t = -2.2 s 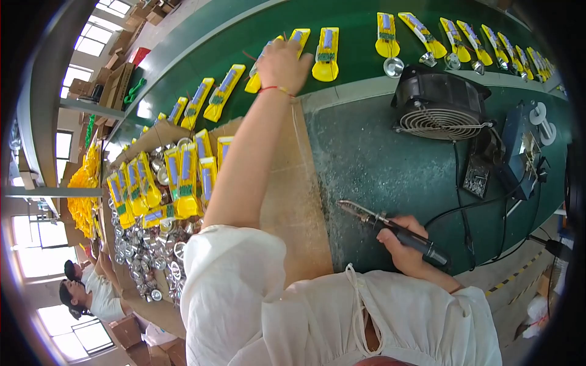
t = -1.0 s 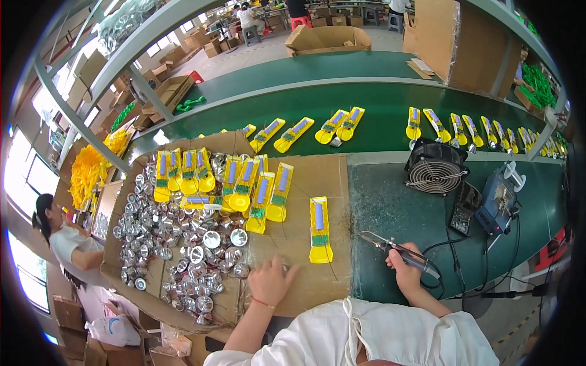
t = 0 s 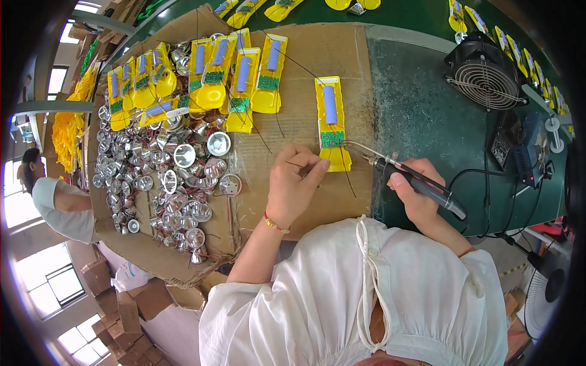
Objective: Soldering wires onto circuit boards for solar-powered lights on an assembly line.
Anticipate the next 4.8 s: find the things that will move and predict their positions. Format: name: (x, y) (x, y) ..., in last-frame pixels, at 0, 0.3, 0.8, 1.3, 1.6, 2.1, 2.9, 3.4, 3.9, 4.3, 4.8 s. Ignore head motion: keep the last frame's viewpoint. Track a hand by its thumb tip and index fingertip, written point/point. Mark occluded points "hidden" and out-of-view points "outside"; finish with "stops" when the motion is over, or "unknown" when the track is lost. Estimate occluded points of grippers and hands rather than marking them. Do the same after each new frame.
soldering iron: (417, 181) (419, 179) (423, 178) (422, 180) (422, 179) (414, 172) (429, 172) (439, 172) (434, 175) (443, 160) (446, 176)
yellow housing with circuit board: (331, 124) (331, 124) (331, 124) (331, 124) (331, 124) (331, 124) (331, 124) (404, 51) (446, 21) stops
yellow housing with circuit board: outside outside outside outside outside outside outside outside (370, 3) (344, 122) (345, 124)
silver reflector cup with wires: (305, 170) (307, 174) (312, 181) (316, 189) (316, 189) hidden hidden (379, 91) (415, 18) stops
left hand: (323, 162)/(320, 161) (327, 167)/(323, 166) (328, 166)/(323, 167) (320, 181)/(313, 161) (330, 188)/(324, 168) (332, 154)/(324, 162) (331, 152)/(324, 162) (377, 73)/(370, 74) (349, 8)/(344, 12) (327, 157)/(320, 161) (216, 126)/(214, 122)
right hand: (394, 175)/(400, 168) (393, 170)/(398, 165) (405, 168)/(408, 162) (404, 169)/(406, 165) (401, 169)/(404, 165) (391, 164)/(395, 159) (409, 161)/(411, 157) (420, 162)/(424, 160) (413, 167)/(419, 163) (432, 153)/(432, 150) (429, 161)/(430, 157)

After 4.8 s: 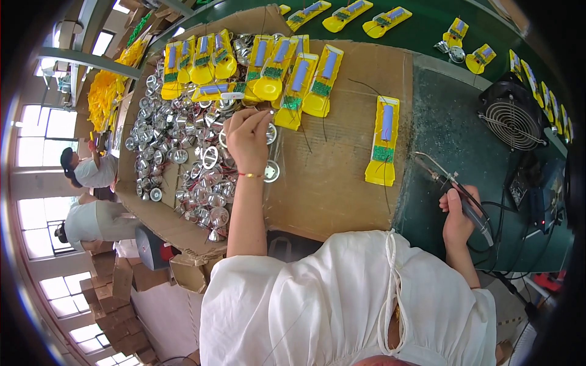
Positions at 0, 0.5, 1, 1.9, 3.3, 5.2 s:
soldering iron: (465, 204) (460, 208) (447, 208) (443, 200) (453, 207) (467, 197)
silver reflector cup with wires: (269, 134) (273, 133) (360, 188) (366, 187) (371, 194) (450, 61)
left hand: (267, 116)/(265, 112) (273, 111)/(269, 106) (367, 165)/(365, 164) (369, 160)/(365, 163) (374, 164)/(369, 165) (272, 129)/(252, 127)
right hand: (452, 187)/(453, 185) (448, 195)/(450, 192) (429, 194)/(434, 190) (424, 186)/(428, 183) (438, 192)/(442, 189) (459, 184)/(459, 182)

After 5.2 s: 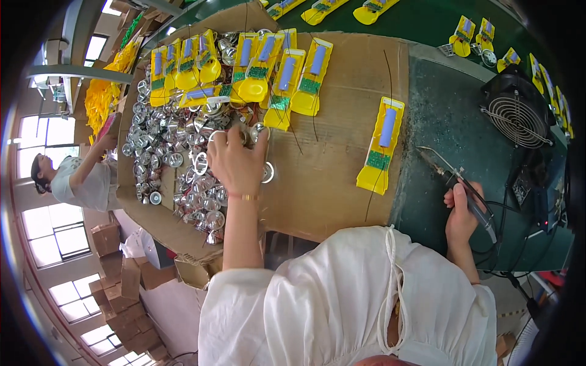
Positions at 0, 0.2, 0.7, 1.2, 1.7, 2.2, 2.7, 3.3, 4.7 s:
soldering iron: (467, 197) (467, 202) (466, 206) (444, 216) (440, 213) (446, 216) (445, 217) (452, 216) (464, 202)
yellow housing with circuit board: (311, 77) (311, 77) (311, 77) (311, 77) (311, 77) (311, 77) (311, 77) (311, 77) (328, 80)
silver reflector cup with wires: (252, 134) (276, 150) (322, 184) (342, 198) (344, 193) (346, 187) (348, 182) hidden (447, 39)
left hand: (260, 131)/(240, 131) (294, 152)/(287, 148) (328, 157)/(316, 160) (352, 171)/(349, 170) (359, 166)/(353, 169) (359, 165)/(353, 168) (364, 172)/(360, 171) (364, 171)/(359, 172) (336, 47)/(341, 39)
right hand: (459, 183)/(458, 181) (457, 186)/(456, 184) (454, 190)/(454, 187) (426, 205)/(433, 200) (419, 197)/(425, 193) (429, 199)/(433, 193) (423, 200)/(429, 197) (437, 200)/(440, 195) (451, 186)/(453, 185)

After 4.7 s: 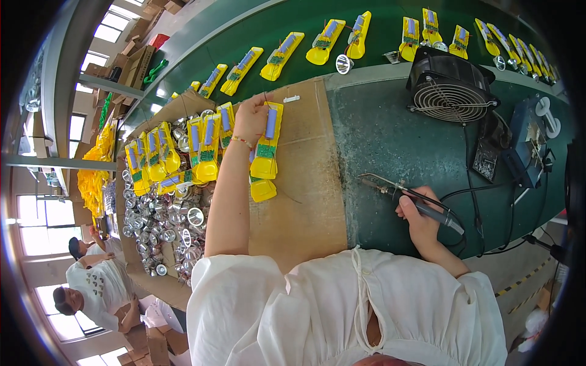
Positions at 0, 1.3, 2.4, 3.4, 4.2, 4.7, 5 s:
soldering iron: (421, 206) (419, 204) (417, 203) (421, 206) (425, 196) (422, 204) (425, 222)
yellow housing with circuit board: (325, 41) (325, 41) (325, 41) (325, 41) (322, 179) (323, 197) (323, 197)
silver reflector cup with wires: (235, 232) (235, 232) (235, 232) (235, 232) (235, 232) (250, 231) (271, 237)
left hand: (268, 105)/(271, 96) (264, 104)/(263, 101) (269, 106)/(265, 102) (282, 108)/(265, 86) (315, 209)/(308, 217) (262, 224)/(248, 229) (291, 225)/(287, 215)
right hand: (402, 197)/(405, 194) (401, 196)/(405, 195) (399, 196)/(402, 196) (401, 196)/(405, 196) (414, 187)/(414, 184) (410, 193)/(410, 191) (409, 212)/(411, 208)

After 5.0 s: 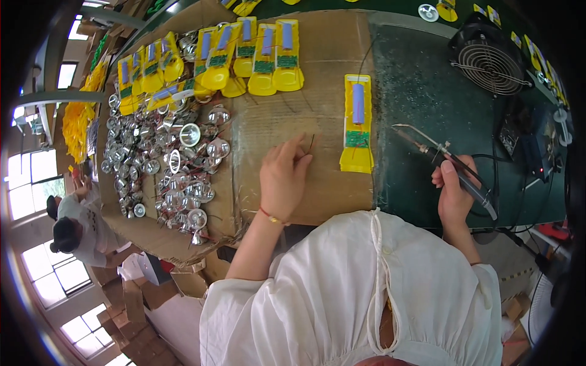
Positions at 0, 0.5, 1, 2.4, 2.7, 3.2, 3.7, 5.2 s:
soldering iron: (460, 176) (435, 185) (430, 184) (438, 187) (445, 187) (447, 178) (455, 170) (439, 179)
yellow housing with circuit board: (357, 124) (357, 124) (357, 124) (357, 124) (357, 124) (359, 120) (417, 25) outside
silver reflector cup with wires: (282, 167) (337, 184) (341, 183) hidden hidden hidden (407, 66) (418, 3)
left hand: (308, 156)/(306, 144) (341, 154)/(339, 154) (345, 151)/(342, 156) (352, 158)/(351, 157) (352, 159)/(351, 157) (348, 155)/(346, 156) (394, 42)/(384, 44) (316, 143)/(310, 146)
right hand: (446, 160)/(445, 158) (410, 174)/(417, 168) (406, 172)/(412, 167) (417, 175)/(424, 171) (429, 173)/(435, 168) (434, 164)/(438, 159) (437, 153)/(441, 155) (417, 170)/(425, 164)

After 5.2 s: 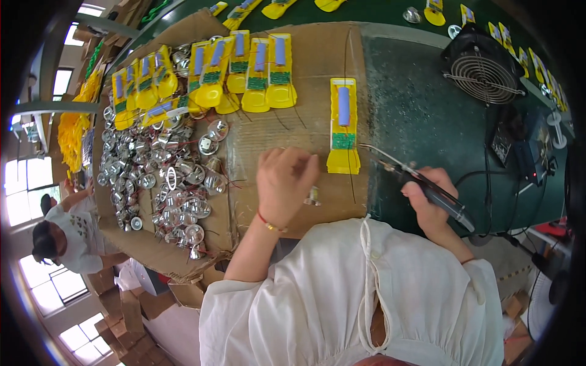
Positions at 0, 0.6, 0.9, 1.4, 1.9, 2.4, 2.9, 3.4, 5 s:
soldering iron: (430, 190) (420, 189) (429, 192) (434, 192) (430, 192) (420, 185) (433, 181) (445, 182) (444, 186)
yellow housing with circuit board: (343, 125) (343, 125) (343, 125) (343, 125) (343, 125) (343, 125) (343, 125) (344, 124) (421, 16)
silver reflector cup with wires: (312, 195) (335, 190) (335, 189) (330, 186) (330, 189) (332, 189) (333, 188) (333, 187) (395, 19)
silver reflector cup with wires: hidden hidden hidden hidden (241, 171) (241, 171) (241, 171) (241, 171) (273, 163)
left hand: (310, 158)/(305, 161) (336, 153)/(331, 155) (335, 151)/(329, 154) (291, 140)/(277, 133) (309, 161)/(313, 163) (333, 151)/(328, 157) (331, 150)/(326, 157) (327, 153)/(325, 159) (283, 172)/(279, 168)
right hand: (409, 182)/(417, 176) (396, 179)/(405, 176) (404, 179)/(412, 172) (411, 177)/(417, 173) (405, 180)/(413, 174) (393, 171)/(401, 167) (410, 169)/(415, 165) (427, 167)/(431, 165) (426, 170)/(427, 165)

